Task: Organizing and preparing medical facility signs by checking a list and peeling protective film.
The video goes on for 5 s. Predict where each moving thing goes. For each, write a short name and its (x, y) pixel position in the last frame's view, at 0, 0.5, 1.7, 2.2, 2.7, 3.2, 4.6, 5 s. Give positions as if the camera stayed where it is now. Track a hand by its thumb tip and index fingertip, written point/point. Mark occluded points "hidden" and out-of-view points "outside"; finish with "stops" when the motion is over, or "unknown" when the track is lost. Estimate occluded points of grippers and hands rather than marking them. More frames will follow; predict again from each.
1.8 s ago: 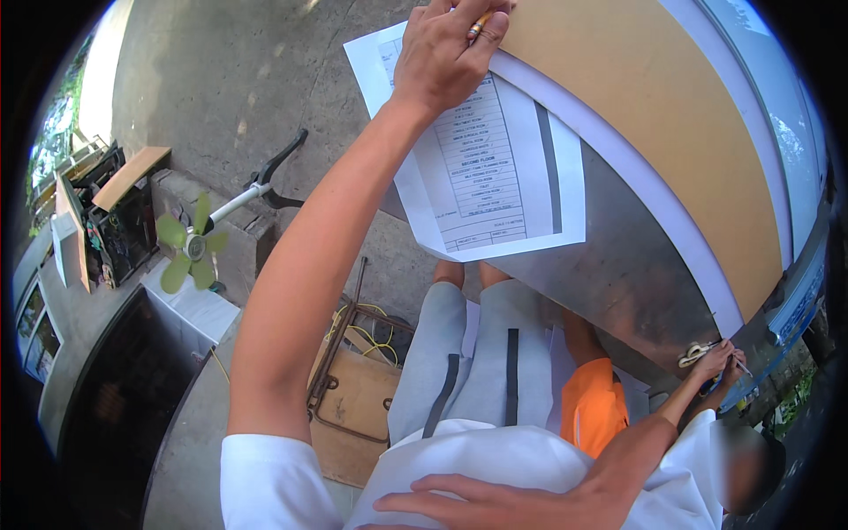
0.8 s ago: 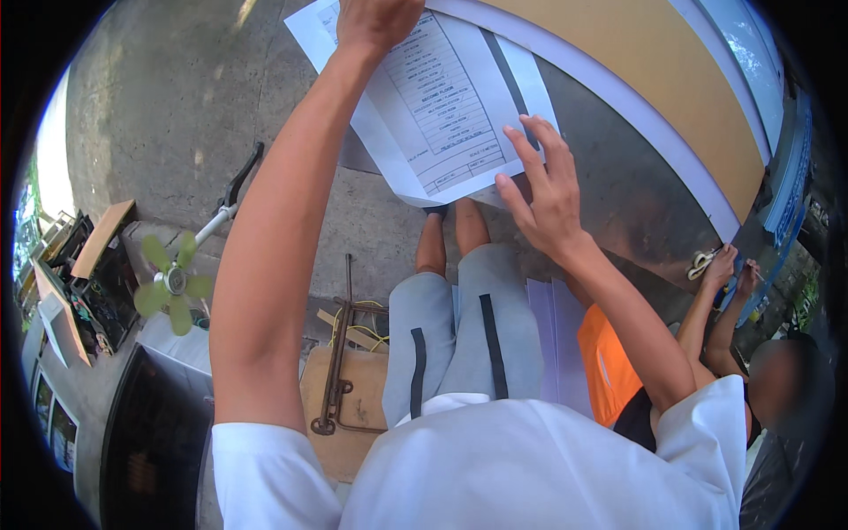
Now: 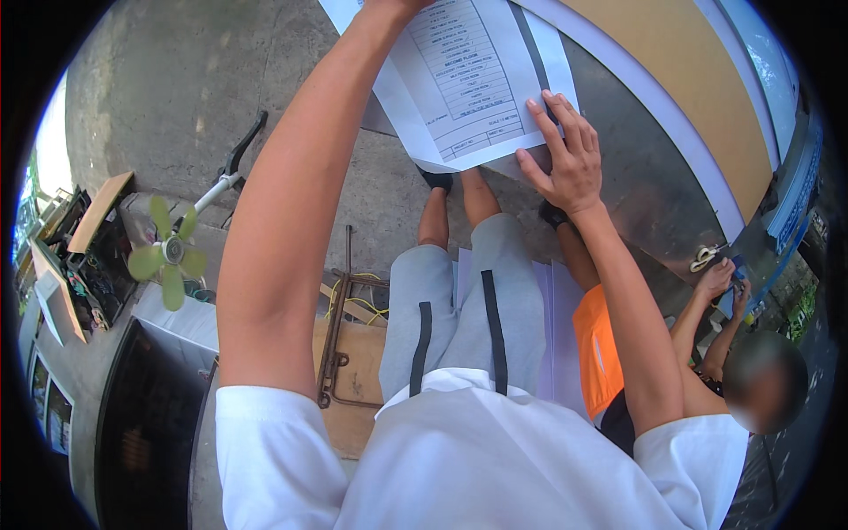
left hand: outside outside outside outside outside outside (442, 108)/(448, 92) (436, 87)/(445, 75)

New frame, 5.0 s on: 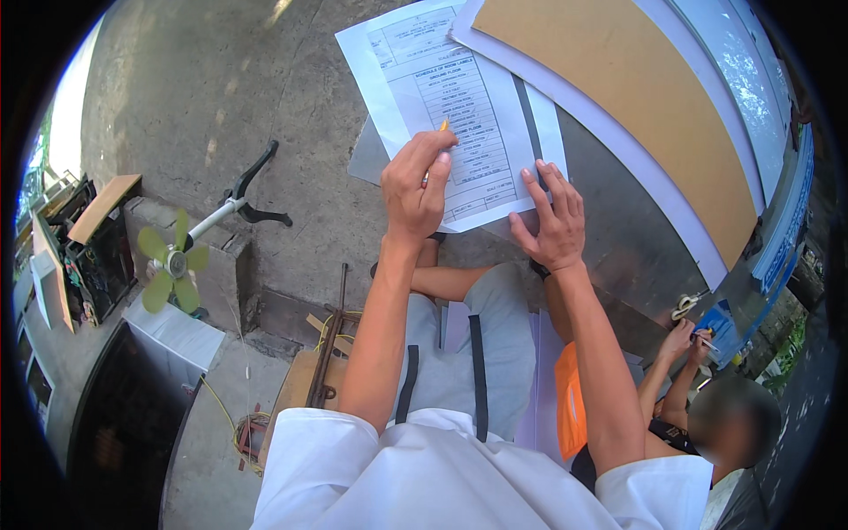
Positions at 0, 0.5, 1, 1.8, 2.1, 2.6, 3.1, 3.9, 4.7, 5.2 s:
yellow pencil: (437, 146) (434, 137) (425, 129) (421, 126) (422, 124) (376, 126) (464, 11) (454, 20) (452, 6) outside
left hand: (442, 154)/(450, 142) (440, 141)/(448, 132) (439, 129)/(441, 111) (436, 122)/(436, 105) (435, 120)/(435, 105) (387, 103)/(411, 98) (490, 16)/outside (480, 26)/(471, 3) (492, 46)/outside (454, 41)/(440, 6)

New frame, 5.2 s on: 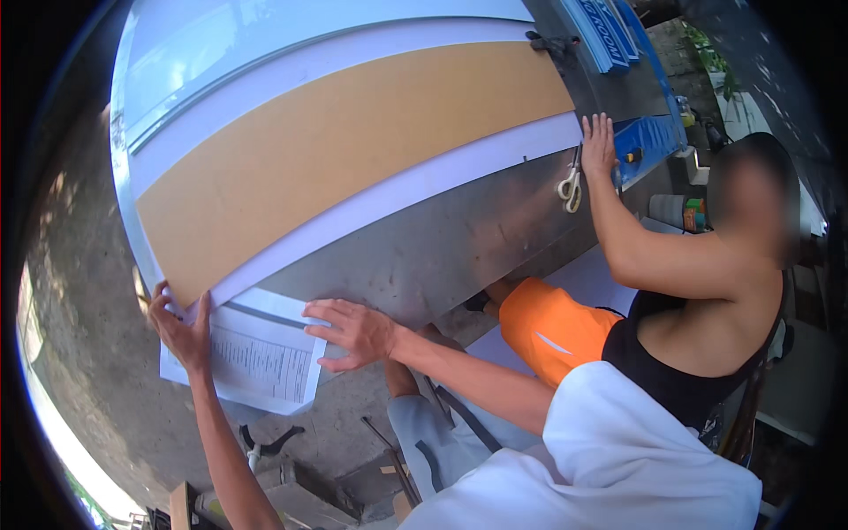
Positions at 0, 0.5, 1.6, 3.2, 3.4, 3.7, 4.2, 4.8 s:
yellow pencil: (160, 299) (150, 307) (98, 339) (58, 210) (75, 238) (98, 270) (154, 327) (179, 383)
long blue Minor Surgical Room sign: (338, 139) (400, 111) (450, 76) (341, 52) (316, 82) (308, 143) (327, 126) (249, 219)
brown protective backing film: (338, 139) (400, 111) (450, 76) hidden hidden (308, 143) (327, 126) (249, 219)
left hand: (200, 294)/(170, 295) (196, 307)/(172, 305) (63, 351)/(91, 349) unknown
right hand: (322, 354)/(311, 329) (577, 109)/(588, 110) (611, 82)/(622, 86) (571, 12)/(570, 21) (582, 138)/(583, 123) (578, 154)/(583, 137) (592, 30)/(598, 27) (346, 208)/(331, 192)

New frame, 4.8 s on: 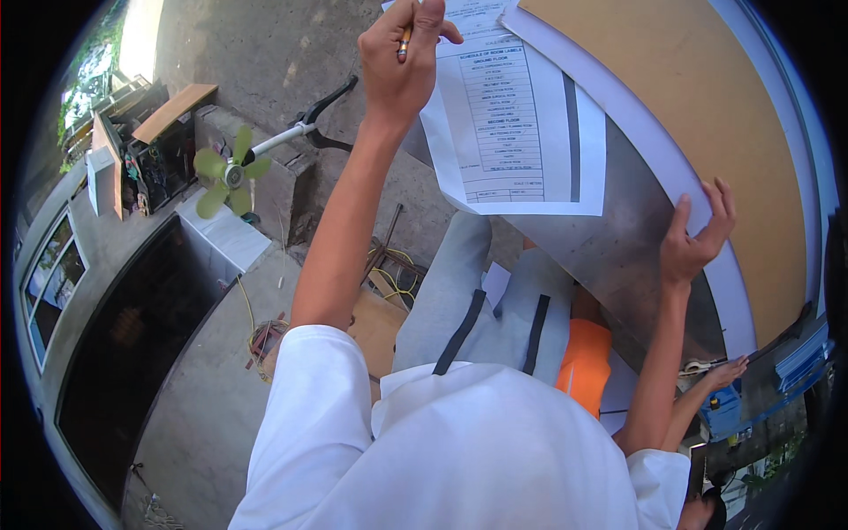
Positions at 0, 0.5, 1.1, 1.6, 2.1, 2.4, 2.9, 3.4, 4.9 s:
yellow pencil: (405, 37) (431, 123) (437, 137) (442, 136) (449, 132) (456, 134) (497, 69) (491, 66) (663, 151)
left hand: (457, 10)/(436, 29) (438, 106)/(447, 87) (464, 109)/(466, 93) (457, 115)/(459, 101) (465, 108)/(457, 95) (478, 113)/(458, 96) (525, 66)/(503, 68) (513, 55)/(475, 59) (567, 101)/(561, 96)
right hand: (689, 193)/(706, 181) (549, 186)/(531, 153) (551, 199)/(525, 179) (551, 196)/(523, 175) (553, 194)/(530, 166) (553, 194)/(530, 165) (552, 195)/(528, 166) (547, 194)/(525, 165) (577, 100)/(583, 81)

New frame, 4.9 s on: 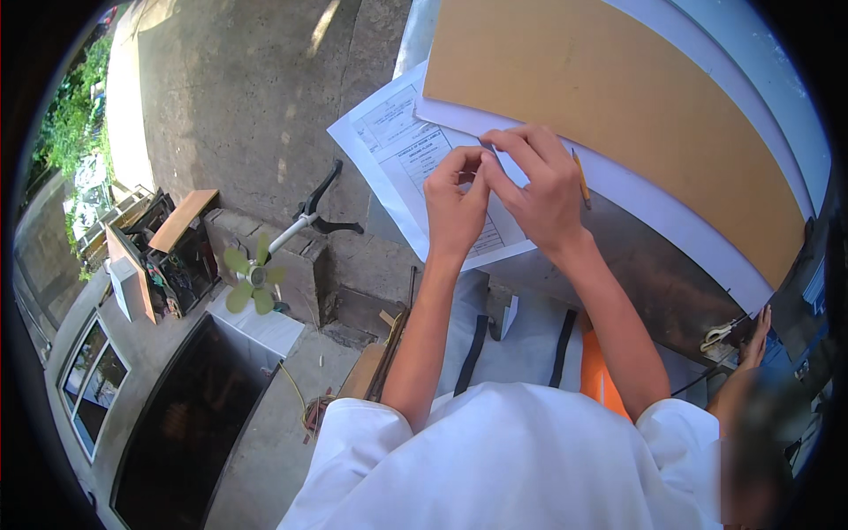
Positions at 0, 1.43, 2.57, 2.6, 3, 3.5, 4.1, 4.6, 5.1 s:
brown protective backing film: (649, 106) (649, 106) (638, 105) (641, 105) (648, 105) (650, 98) (648, 96) (654, 88) (659, 88)
left hand: (492, 160)/(489, 155) (432, 121)/(433, 103) (432, 118)/(432, 102) (433, 117)/(433, 102) (425, 104)/(418, 89) (440, 97)/(429, 84) (436, 98)/(430, 89) (458, 92)/(436, 88) (465, 91)/(429, 86)
right hand: (493, 161)/(491, 143) (452, 96)/(445, 80) (448, 87)/(451, 57) (451, 89)/(456, 58) (451, 91)/(475, 75) (454, 93)/(473, 96) (452, 93)/(473, 94) (470, 89)/(489, 101) (493, 70)/(515, 84)

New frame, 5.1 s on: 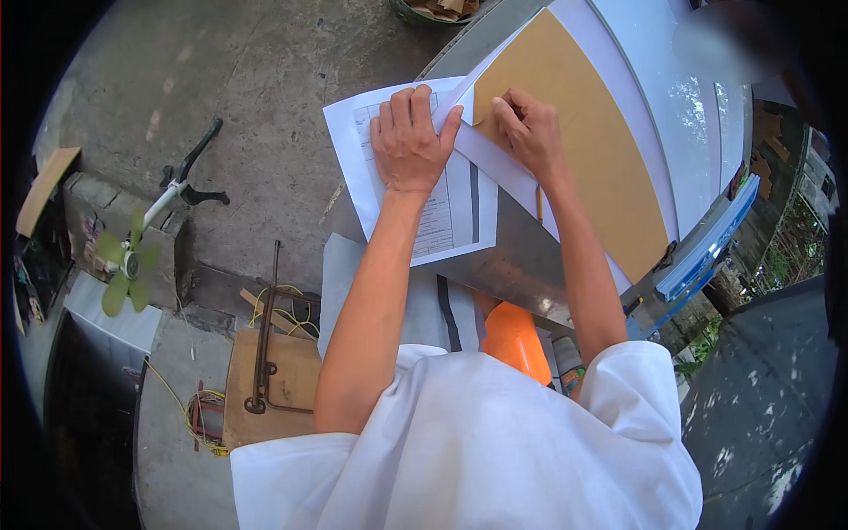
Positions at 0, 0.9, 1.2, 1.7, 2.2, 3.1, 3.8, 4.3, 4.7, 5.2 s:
brown protective backing film: (592, 143) (598, 145) (594, 143) (611, 163) (614, 170) (627, 177) (622, 166) (619, 157) (620, 161) (611, 162)
left hand: (459, 109)/(427, 92) (453, 111)/(413, 91) (453, 112)/(414, 92) (469, 43)/(433, 29) (465, 39)/(429, 34) (463, 40)/(430, 36) (461, 46)/(430, 39) (470, 53)/(438, 44) (470, 56)/(437, 45) unknown
right hand: (493, 102)/(502, 119) (464, 100)/(483, 116) (492, 98)/(508, 122) (495, 95)/(506, 121) (533, 103)/(536, 127) (564, 41)/(572, 29) (526, 11)/(530, 10) (532, 15)/(535, 14) (536, 17)/(538, 14) (541, 17)/(546, 20)

